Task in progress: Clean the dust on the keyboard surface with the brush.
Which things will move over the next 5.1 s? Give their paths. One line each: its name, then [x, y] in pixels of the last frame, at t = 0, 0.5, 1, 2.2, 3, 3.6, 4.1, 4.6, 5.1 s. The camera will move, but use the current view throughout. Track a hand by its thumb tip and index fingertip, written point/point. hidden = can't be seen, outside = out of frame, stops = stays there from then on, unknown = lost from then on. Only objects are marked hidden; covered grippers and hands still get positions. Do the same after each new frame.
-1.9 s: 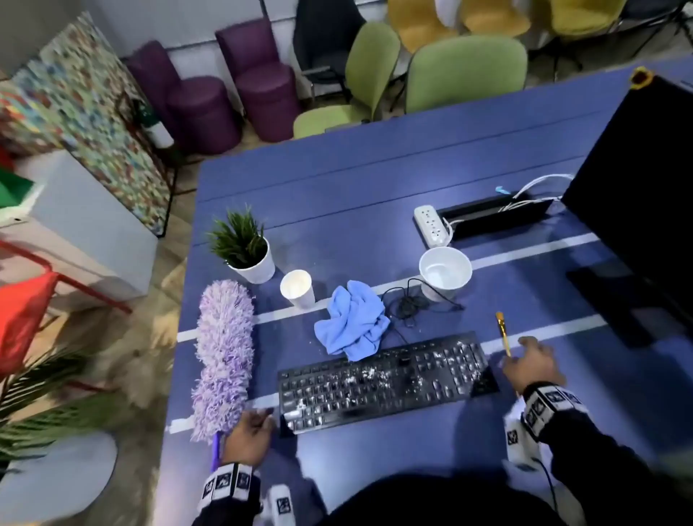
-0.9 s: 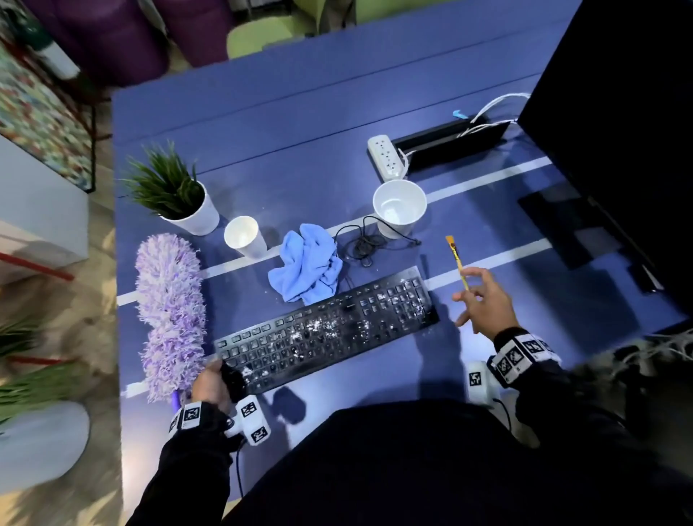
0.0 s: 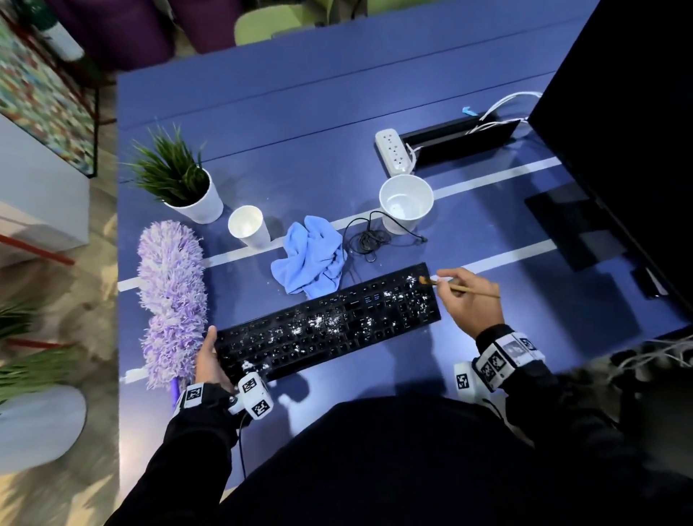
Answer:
small wooden-handled paintbrush: [458, 287] [443, 289] [439, 304] [456, 285] [448, 304] [451, 293] [450, 297] [421, 305] [438, 301]
right hand: [439, 282]/[436, 281] [427, 282]/[426, 284] [431, 297]/[437, 312] [441, 282]/[442, 292] [442, 300]/[446, 315] [443, 291]/[444, 306] [443, 290]/[445, 305] [410, 305]/[411, 316] [432, 296]/[440, 309]

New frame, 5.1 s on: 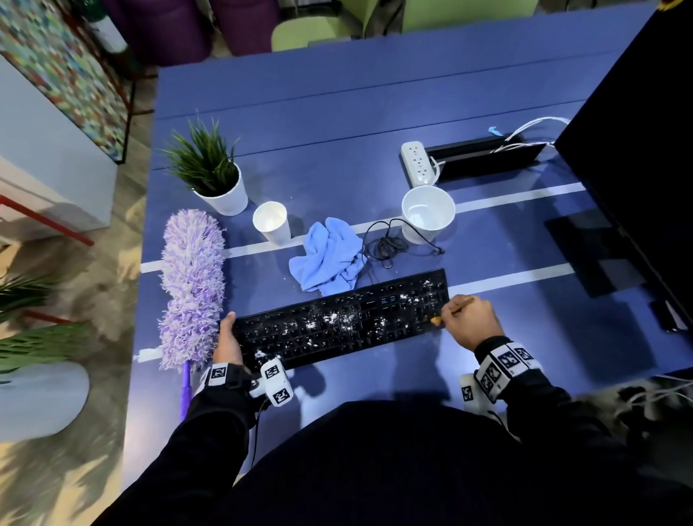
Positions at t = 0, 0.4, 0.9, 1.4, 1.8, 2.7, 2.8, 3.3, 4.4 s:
black keyboard: [340, 322] [339, 318] [339, 308] stops
small wooden-handled paintbrush: [453, 311] [459, 310] [451, 310] [472, 302] [458, 312] [442, 305] [433, 307] [433, 307] [420, 299]
left hand: [241, 310]/[253, 323] [234, 310]/[246, 326] [232, 287]/[243, 300] [232, 289]/[242, 301] [233, 291]/[246, 301] [232, 293]/[246, 300] [233, 291]/[245, 301] [232, 291]/[244, 305] [234, 291]/[250, 300]
right hand: [447, 306]/[454, 320] [451, 301]/[452, 316] [436, 309]/[438, 318] [455, 299]/[451, 303] [443, 308]/[444, 317] [431, 302]/[429, 310] [418, 306]/[418, 314] [416, 308]/[416, 316] [403, 301]/[404, 309]

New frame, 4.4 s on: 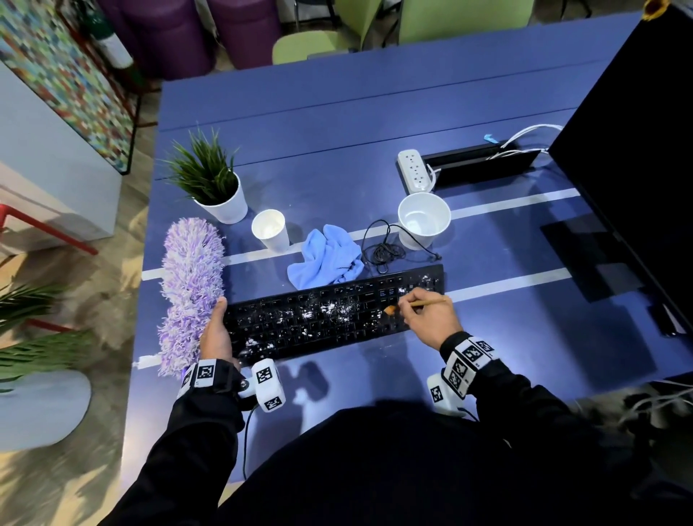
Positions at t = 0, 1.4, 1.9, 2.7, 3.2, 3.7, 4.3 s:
small wooden-handled paintbrush: [416, 304] [401, 310] [385, 318] [391, 308] [382, 304] [405, 309] [382, 321]
right hand: [399, 306]/[400, 314] [390, 308]/[389, 318] [372, 319]/[373, 326] [383, 308]/[383, 317] [370, 305]/[372, 311] [392, 311]/[391, 320] [373, 323]/[375, 333]

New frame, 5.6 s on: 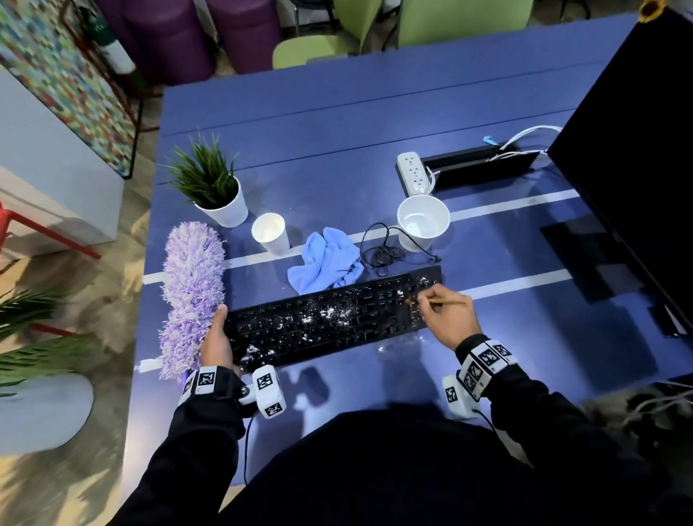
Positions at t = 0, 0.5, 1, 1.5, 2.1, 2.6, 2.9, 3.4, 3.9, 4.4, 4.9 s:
small wooden-handled paintbrush: [435, 300] [432, 316] [449, 308] [444, 305] [455, 294] [462, 284] [451, 287] [439, 283] [433, 292] [432, 288] [424, 299]
right hand: [420, 298]/[420, 308] [420, 316]/[421, 324] [440, 304]/[441, 313] [428, 302]/[428, 309] [439, 291]/[437, 299] [445, 279]/[444, 290] [430, 284]/[428, 289] [419, 279]/[418, 288] [420, 290]/[421, 299] [422, 286]/[421, 295] [416, 294]/[416, 309]

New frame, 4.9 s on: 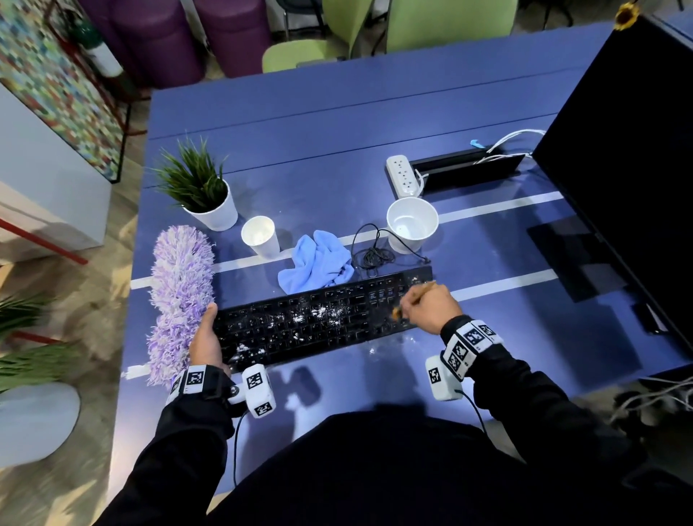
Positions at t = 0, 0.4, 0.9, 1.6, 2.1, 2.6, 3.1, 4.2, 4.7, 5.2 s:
small wooden-handled paintbrush: [414, 299] [415, 312] [409, 319] [447, 278] [454, 277] [444, 282] [421, 296] [426, 305] [442, 292] [440, 299]
right hand: [406, 294]/[406, 309] [409, 308]/[407, 318] [392, 321]/[394, 328] [436, 274]/[434, 281] [441, 273]/[440, 277] [431, 280]/[430, 285] [404, 294]/[406, 301] [415, 302]/[414, 309] [429, 289]/[428, 295] [430, 298]/[430, 305]

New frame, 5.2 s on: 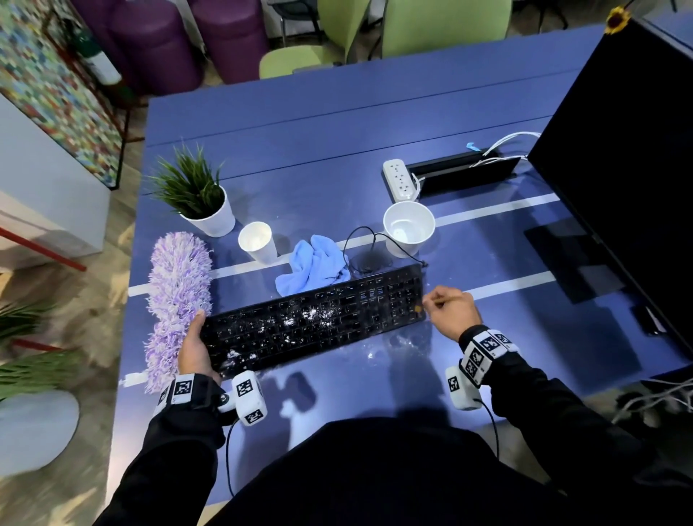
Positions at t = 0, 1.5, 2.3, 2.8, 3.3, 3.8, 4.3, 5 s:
small wooden-handled paintbrush: [437, 303] [395, 316] [247, 387] [247, 395] [248, 401] [275, 388] [254, 405] [260, 400]
left hand: [209, 311]/[227, 316] [199, 334]/[207, 316] [211, 355]/[214, 345] [215, 365]/[217, 350] stops
right hand: [428, 302]/[427, 309] [381, 318]/[378, 322] [230, 386]/[233, 383] [233, 393]/[239, 389] [231, 398]/[234, 395] [261, 384]/[261, 386] [238, 399]/[236, 398] [249, 398]/[249, 399]

